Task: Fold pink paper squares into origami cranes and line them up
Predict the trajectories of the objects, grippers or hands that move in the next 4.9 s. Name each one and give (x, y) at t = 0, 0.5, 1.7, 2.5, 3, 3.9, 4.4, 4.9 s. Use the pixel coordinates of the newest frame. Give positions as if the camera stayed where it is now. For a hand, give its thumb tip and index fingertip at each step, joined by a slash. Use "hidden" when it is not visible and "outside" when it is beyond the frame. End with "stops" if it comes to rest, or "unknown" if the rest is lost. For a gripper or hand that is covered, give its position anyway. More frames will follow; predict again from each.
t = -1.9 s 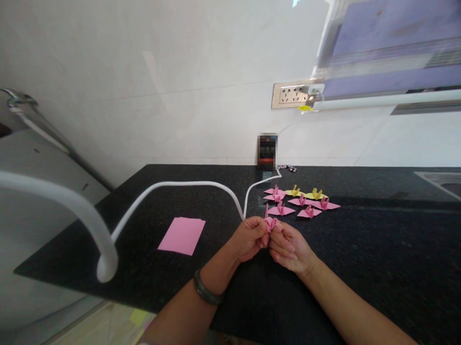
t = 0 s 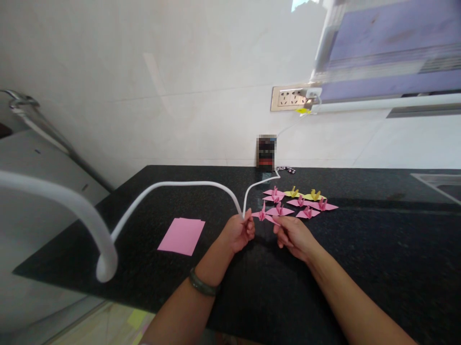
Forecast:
pink origami crane: (262, 215) (263, 228) (258, 187) stops
pink paper square: (181, 236) (181, 236) (181, 236) (181, 236) (178, 245) (147, 243) (229, 228) (269, 233)
left hand: (251, 210)/(252, 220) (254, 221)/(245, 228) (243, 210)/(244, 216) (196, 257)/(181, 236) (175, 262)/(158, 244) (128, 249)/(122, 260) (216, 233)/(220, 242) (255, 203)/(269, 213)
right hand: (275, 217)/(275, 232) (272, 227)/(269, 219) (257, 181)/(263, 189) (296, 318)/(304, 331) (299, 321)/(303, 327) (299, 323)/(302, 317) (280, 257)/(283, 222) (289, 241)/(279, 235)

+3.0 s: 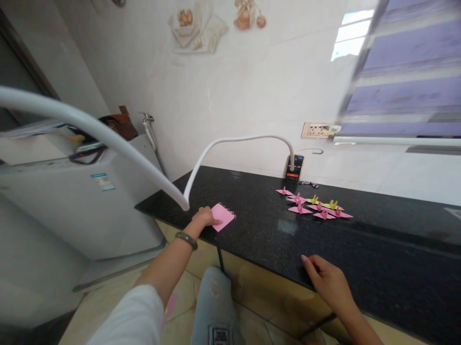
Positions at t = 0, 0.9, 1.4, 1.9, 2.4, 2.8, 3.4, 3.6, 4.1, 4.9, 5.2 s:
pink paper square: (221, 217) (207, 207) (264, 204) (291, 214) (285, 216) (294, 212) (293, 212) (292, 211) (292, 214) stops
left hand: (222, 223)/(210, 212) (200, 205)/(198, 208) (258, 201)/(258, 209) (283, 193)/(292, 202) (281, 196)/(290, 204) (287, 200)/(289, 207) (292, 207)/(292, 210) (289, 204)/(289, 208) (289, 205)/(288, 209) stops
right hand: (306, 262)/(308, 273) (306, 268)/(309, 272) (297, 225)/(302, 206) (305, 219)/(298, 213) (292, 218)/(292, 218) (298, 213)/(298, 216) (298, 214)/(298, 215) (300, 210)/(299, 210) (301, 210)/(301, 218) stops

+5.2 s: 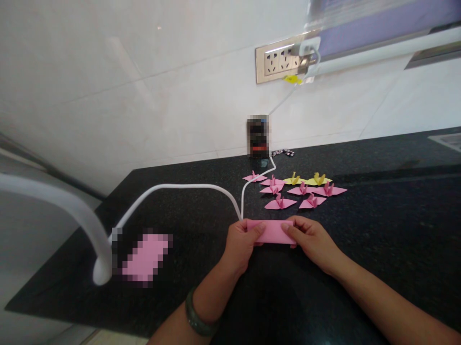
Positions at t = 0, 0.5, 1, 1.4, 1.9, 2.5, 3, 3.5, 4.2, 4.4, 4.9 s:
pink paper square: (271, 232) (276, 241) (275, 234) (275, 235) (281, 234) (280, 255) (279, 256) (267, 227) (276, 222) (267, 232) (278, 239)
left hand: (264, 225)/(263, 229) (273, 238)/(273, 238) (271, 231)/(274, 234) (270, 231)/(273, 234) (276, 236)/(272, 225) (273, 245)/(276, 249) (276, 245)/(276, 247) (256, 224)/(260, 229) (254, 217)/(260, 221) (261, 224)/(269, 222) (274, 234)/(283, 232)
right hand: (284, 225)/(284, 233) (286, 229)/(288, 237) (277, 239)/(273, 231) (278, 236)/(278, 239) (289, 225)/(286, 229) (290, 248)/(286, 252) (289, 248)/(287, 252) (291, 225)/(288, 224) (295, 235)/(287, 230) (283, 253)/(272, 251) (281, 237)/(283, 241)

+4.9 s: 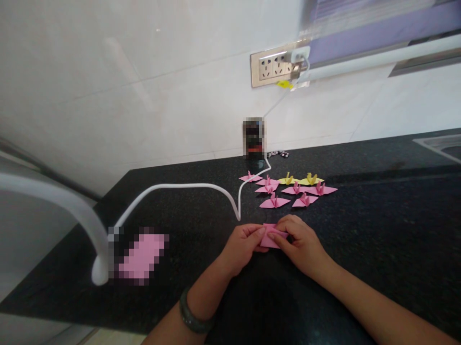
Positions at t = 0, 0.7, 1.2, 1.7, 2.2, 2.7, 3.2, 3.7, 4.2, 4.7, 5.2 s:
pink paper square: (271, 236) (270, 235) (268, 234) (275, 248) (279, 243) (272, 226) (275, 226) (274, 226) (274, 231) (275, 235) (273, 223)
left hand: (267, 231)/(276, 229) (265, 229)/(271, 232) (264, 227)/(269, 228) (271, 237)/(275, 244) (273, 242)/(269, 255) (269, 235)/(267, 243) (273, 239)/(272, 246) (270, 236)/(268, 246) (269, 237)/(265, 244) (269, 239)/(265, 248) (261, 226)/(267, 228)
right hand: (274, 233)/(276, 238) (274, 231)/(274, 222) (276, 230)/(274, 237) (274, 234)/(273, 239) (279, 228)/(278, 236) (271, 243)/(270, 233) (272, 244)/(270, 238) (271, 243)/(269, 240) (273, 236)/(272, 233) (282, 221)/(282, 228) (279, 226)/(276, 223)

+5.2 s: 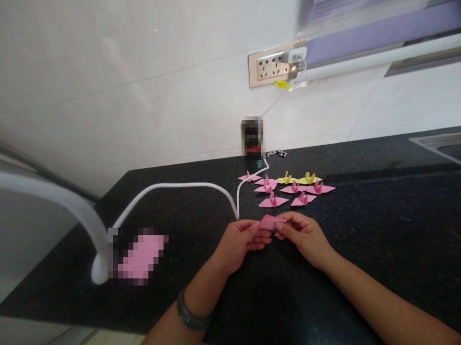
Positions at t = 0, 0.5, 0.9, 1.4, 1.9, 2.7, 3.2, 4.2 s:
pink paper square: (272, 222) (267, 227) (264, 235) (269, 234) (264, 244) stops
left hand: (259, 225)/(265, 227) (259, 226)/(263, 222) (261, 232)/(262, 224) (266, 234)/(268, 232) (263, 232)/(267, 236) (260, 231)/(265, 231) stops
right hand: (278, 225)/(275, 222) (278, 226)/(271, 222) (273, 237)/(265, 230) (275, 229)/(274, 229) (276, 231)/(267, 226) (277, 240)/(263, 239) (275, 245)/(263, 245) (271, 236)/(271, 240)

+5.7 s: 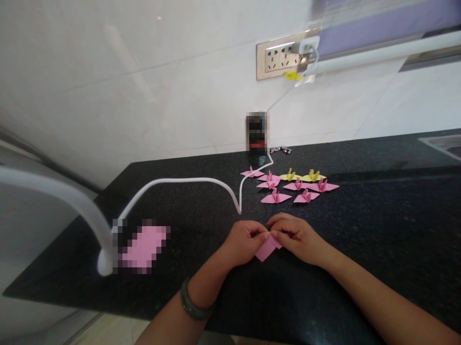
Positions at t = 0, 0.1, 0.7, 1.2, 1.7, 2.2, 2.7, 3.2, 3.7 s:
pink paper square: (267, 246) (267, 246) (266, 231) (267, 225) (272, 232) (261, 232) (260, 232) (263, 233) (259, 233)
left hand: (269, 234)/(271, 241) (269, 234)/(271, 240) (263, 222)/(265, 226) (261, 219)/(266, 222) (269, 229)/(269, 225) (260, 221)/(262, 222) stops
right hand: (276, 235)/(274, 240) (277, 234)/(275, 240) (283, 222)/(278, 218) (276, 245)/(266, 237) (280, 221)/(277, 221) (279, 234)/(266, 231) (279, 233)/(265, 229) (279, 230)/(266, 218) (280, 238)/(264, 232)

